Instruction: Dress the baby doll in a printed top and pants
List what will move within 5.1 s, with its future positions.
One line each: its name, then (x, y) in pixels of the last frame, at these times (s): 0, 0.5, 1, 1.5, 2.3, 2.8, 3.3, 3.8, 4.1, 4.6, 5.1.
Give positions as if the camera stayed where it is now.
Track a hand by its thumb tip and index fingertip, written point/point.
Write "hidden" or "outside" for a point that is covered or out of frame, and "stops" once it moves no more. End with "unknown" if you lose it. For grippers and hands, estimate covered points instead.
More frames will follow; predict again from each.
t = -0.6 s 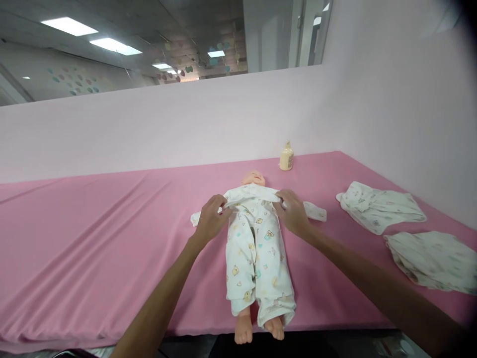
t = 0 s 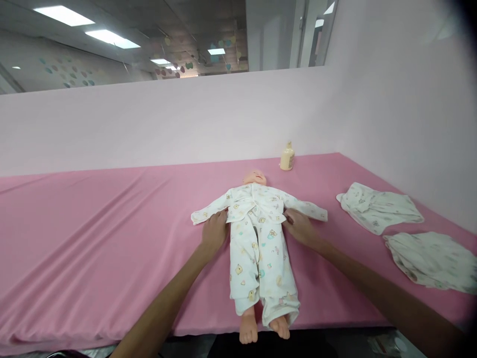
white printed baby pants: (261, 263) (261, 263) (261, 263) (261, 263) (263, 273) (263, 275) (262, 278) (263, 275) (262, 275) (261, 274) (263, 277)
left hand: (224, 223)/(228, 223) (228, 223)/(229, 223) (247, 235)/(247, 242) (254, 300)/(255, 304) (225, 317)/(229, 330) (232, 344)/(251, 322) (236, 345)/(248, 337) (255, 317)/(271, 301) (255, 329)/(265, 317) (250, 335)/(255, 333) (245, 352)/(252, 350)
right hand: (285, 219)/(291, 223) (287, 227)/(288, 226) (267, 237)/(268, 245) (276, 242)/(274, 243) (305, 315)/(296, 308) (303, 319)/(295, 319) (312, 357)/outside (302, 349)/(279, 339) outside/(280, 332) (269, 320)/(264, 317) (274, 319)/(264, 307)

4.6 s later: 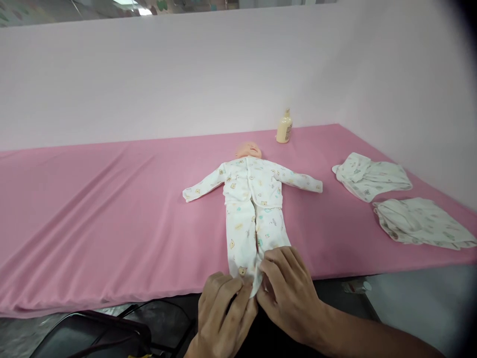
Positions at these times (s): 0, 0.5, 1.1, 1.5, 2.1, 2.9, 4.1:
white printed baby pants: (256, 241) (258, 243) (261, 250) stops
left hand: (247, 291)/(252, 289) (242, 303)/(249, 302) (239, 312)/(243, 316) (212, 279)/(216, 278) (228, 174)/(225, 179) (248, 194)/(242, 176) unknown
right hand: (264, 278)/(260, 276) (269, 277)/(259, 267) (276, 304)/(270, 313) (302, 285)/(298, 286) (294, 175)/(293, 174) (266, 194)/(267, 178) (268, 194)/(269, 179)

